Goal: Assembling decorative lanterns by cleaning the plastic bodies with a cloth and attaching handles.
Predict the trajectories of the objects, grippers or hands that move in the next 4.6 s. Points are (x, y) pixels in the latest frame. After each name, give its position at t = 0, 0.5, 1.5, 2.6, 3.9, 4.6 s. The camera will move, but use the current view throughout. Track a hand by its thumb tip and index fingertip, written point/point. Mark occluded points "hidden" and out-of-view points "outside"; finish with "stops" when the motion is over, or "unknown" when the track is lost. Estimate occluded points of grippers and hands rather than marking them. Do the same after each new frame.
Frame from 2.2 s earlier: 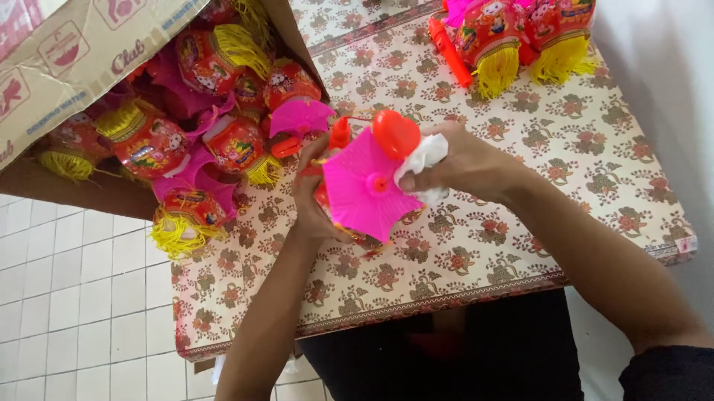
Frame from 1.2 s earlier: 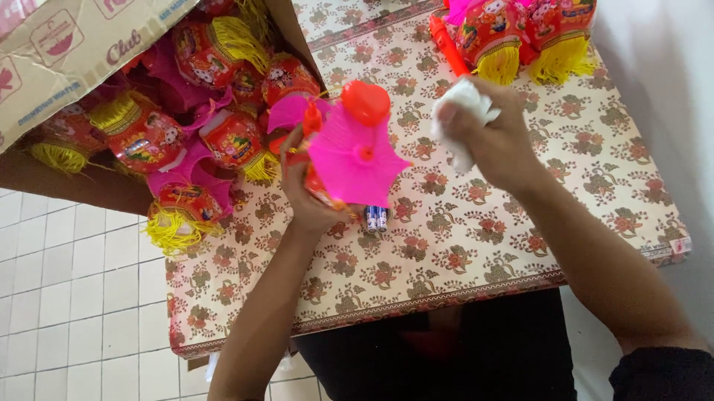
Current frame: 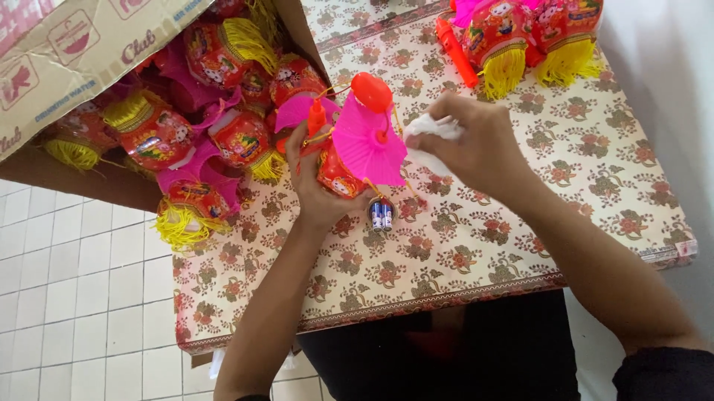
crumpled white cloth: (433, 139) (438, 126) (391, 162) (397, 193) (399, 157) (393, 164)
left hand: (379, 192)/(326, 132) (381, 187)/(334, 134) (376, 191)/(327, 132) (371, 158)/(317, 123) (393, 182)/(353, 139) (388, 181)/(349, 139)
right hand: (409, 144)/(430, 132) (430, 117)/(438, 102) (401, 161)/(400, 164) (407, 187)/(399, 185) (400, 166)/(395, 156) (400, 174)/(403, 173)

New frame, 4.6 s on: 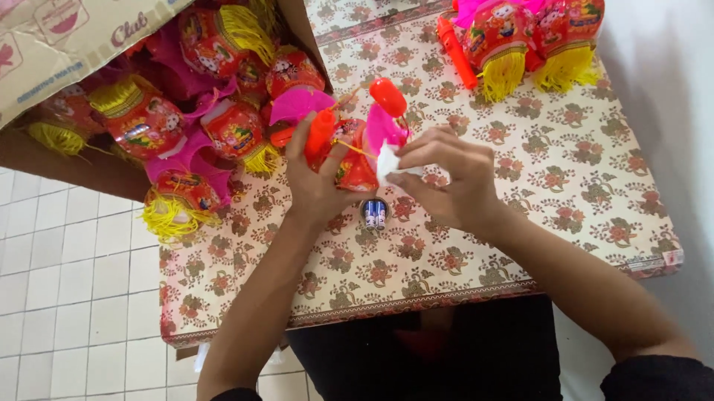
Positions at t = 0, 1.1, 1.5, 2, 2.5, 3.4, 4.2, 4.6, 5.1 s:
red lantern with pink roof: (363, 150) (361, 162) (337, 158) (338, 148) (320, 130) (379, 180) (371, 163) (361, 152) (372, 166)
crumpled white cloth: (388, 164) (441, 94) (433, 149) (440, 143) (447, 137) (411, 136) (413, 113) (422, 120) (411, 145)
left hand: (382, 180)/(345, 137) (372, 203)/(333, 138) (305, 171)/(318, 132) (314, 189)/(317, 137) (344, 175)/(283, 115) (373, 202)/(367, 143) (374, 195)/(354, 134) (378, 192)/(339, 126) (381, 192)/(360, 138)
right hand: (395, 174)/(398, 173) (453, 98)/(458, 92) (429, 124)/(398, 87) (435, 108)/(422, 109) (432, 152)/(430, 99) (418, 139)/(415, 122) (427, 108)/(435, 95) (420, 117)/(424, 115) (409, 139)/(413, 137)

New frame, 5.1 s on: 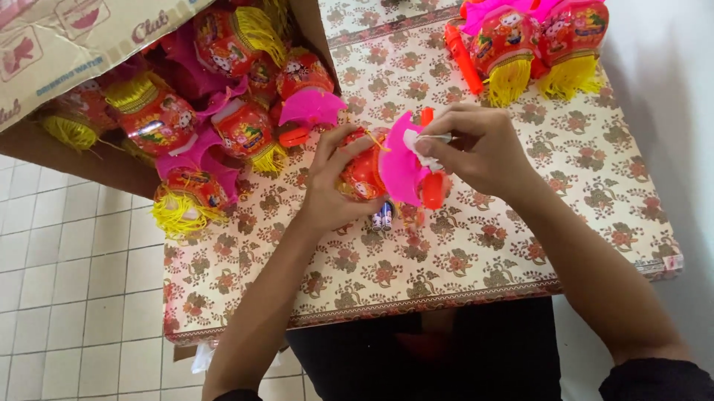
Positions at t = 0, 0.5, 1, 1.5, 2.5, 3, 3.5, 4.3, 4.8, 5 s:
red lantern with pink roof: (382, 169) (374, 153) (354, 139) (365, 150) (337, 142) (333, 136) (355, 143) (342, 138) (323, 133) (323, 131)
crumpled white cloth: (424, 148) (431, 125) (428, 131) (391, 152) (397, 171) (412, 157) stops
left hand: (390, 194)/(370, 141) (395, 177)/(370, 128) (378, 165)/(332, 116) (354, 160)/(351, 153) (300, 157)/(311, 128) (302, 161)/(305, 129) (365, 188)/(328, 131) (365, 181)/(325, 133) (348, 167)/(301, 128) (333, 161)/(295, 135)
right hand: (419, 143)/(423, 142) (425, 123)/(432, 119) (443, 143)/(441, 149) (397, 172)/(385, 164) (392, 177)/(394, 156) (382, 187)/(402, 192) (379, 188)/(398, 199) (373, 203)/(394, 189) (383, 195)/(389, 189) (385, 200)/(387, 198)

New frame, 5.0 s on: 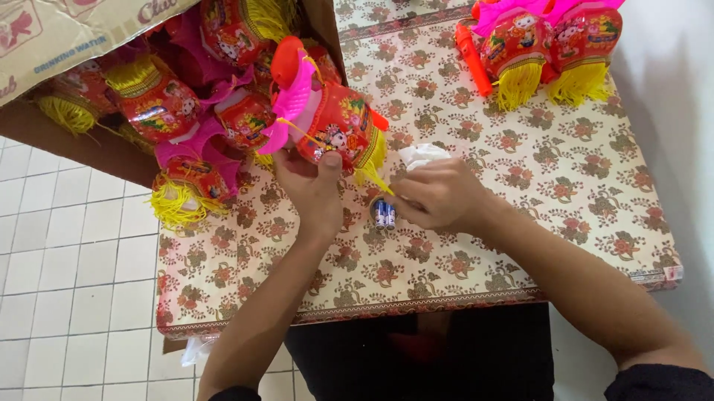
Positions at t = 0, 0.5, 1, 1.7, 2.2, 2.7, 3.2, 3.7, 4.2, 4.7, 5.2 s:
red lantern with pink roof: (330, 125) (361, 137) (335, 124) (345, 131) (370, 136) (349, 125) (369, 152) (354, 184) (372, 140) (369, 135) (364, 133)
left hand: (341, 156)/(301, 128) (395, 194)/(343, 141) (344, 165)/(299, 123) (308, 163)/(317, 121) (340, 172)/(338, 132) (300, 146)/(314, 112) (319, 161)/(336, 127) (303, 169)/(321, 163) (326, 158)/(336, 121) (322, 150)/(329, 116) (316, 151)/(322, 120)
right hand: (389, 199)/(392, 197) (392, 184)/(405, 194) (392, 178)/(403, 181) (391, 184)/(408, 201) (405, 178)/(416, 158) (398, 180)/(408, 182) (392, 201)/(399, 196) (396, 173)/(393, 137) (477, 119)/(454, 114) (451, 119)/(437, 96) (460, 117)/(435, 106)

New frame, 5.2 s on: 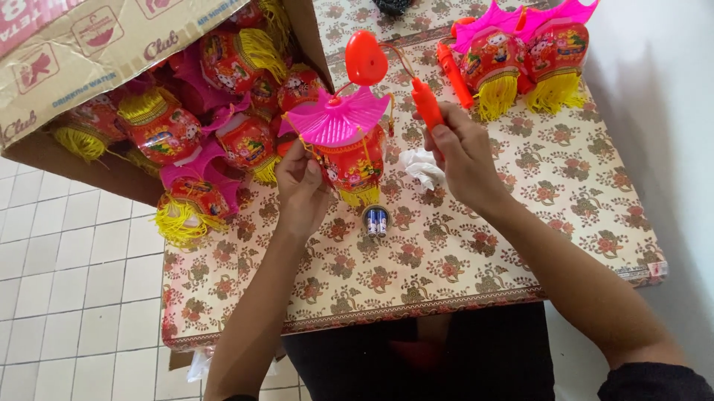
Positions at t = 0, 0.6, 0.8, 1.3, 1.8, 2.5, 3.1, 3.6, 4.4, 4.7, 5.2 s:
red lantern with pink roof: (348, 148) (434, 120) (515, 122) (571, 121) (575, 115) (587, 117) stops
red lantern with pink roof: (299, 92) (299, 92) (299, 92) (299, 92) (299, 92) (299, 92) (327, 95) (357, 94) (410, 99) (397, 105) (397, 105)
orange-red handle tube: hidden hidden hidden hidden hidden hidden (285, 163) (336, 160) (384, 181) (386, 197) (378, 203)
left hand: (308, 167)/(314, 138) (398, 111)/(405, 95) (496, 112)/(489, 110) (607, 134)/(553, 120) (599, 134)/(534, 115) (353, 152)/(348, 148) (297, 165)/(286, 147) (381, 173)/(308, 119) (376, 194)/(378, 173) (384, 207)/(381, 192) (375, 199)/(371, 216)
right hand: (438, 130)/(416, 121) (482, 129)/(500, 92) (586, 134)/(583, 91) (607, 146)/(618, 112) (640, 125)/(627, 110) (406, 153)/(405, 146) (350, 101)/(342, 97) (385, 92)/(385, 87) (440, 116)/(436, 103) (400, 176)/(405, 170) (383, 212)/(390, 192)

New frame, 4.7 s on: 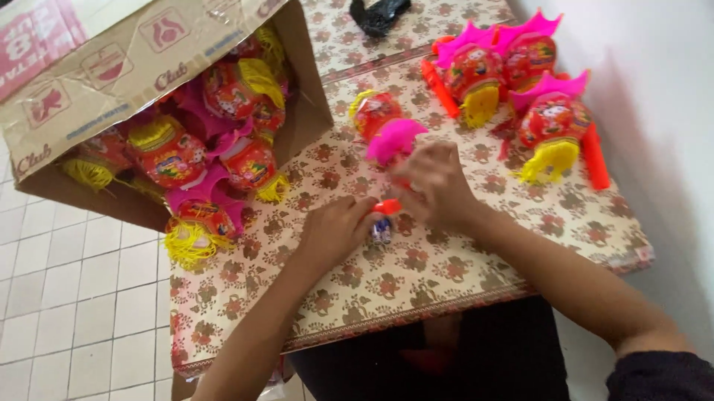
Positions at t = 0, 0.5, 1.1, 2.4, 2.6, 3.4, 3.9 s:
orange-red handle tube: (379, 208) (372, 214) (369, 198) (367, 213) (367, 209) (352, 194) (357, 199)
left hand: (378, 217)/(375, 203) (370, 211)/(367, 227) (370, 204)/(368, 190) (387, 225)/(374, 199) (378, 213)/(372, 205) (360, 202)/(362, 185) (363, 208)/(364, 190)
right hand: (392, 187)/(395, 181) (378, 222)/(383, 203) (382, 206)/(385, 184) (380, 212)/(381, 197) (379, 211)/(382, 195) (377, 223)/(384, 207) (375, 238)/(378, 227)

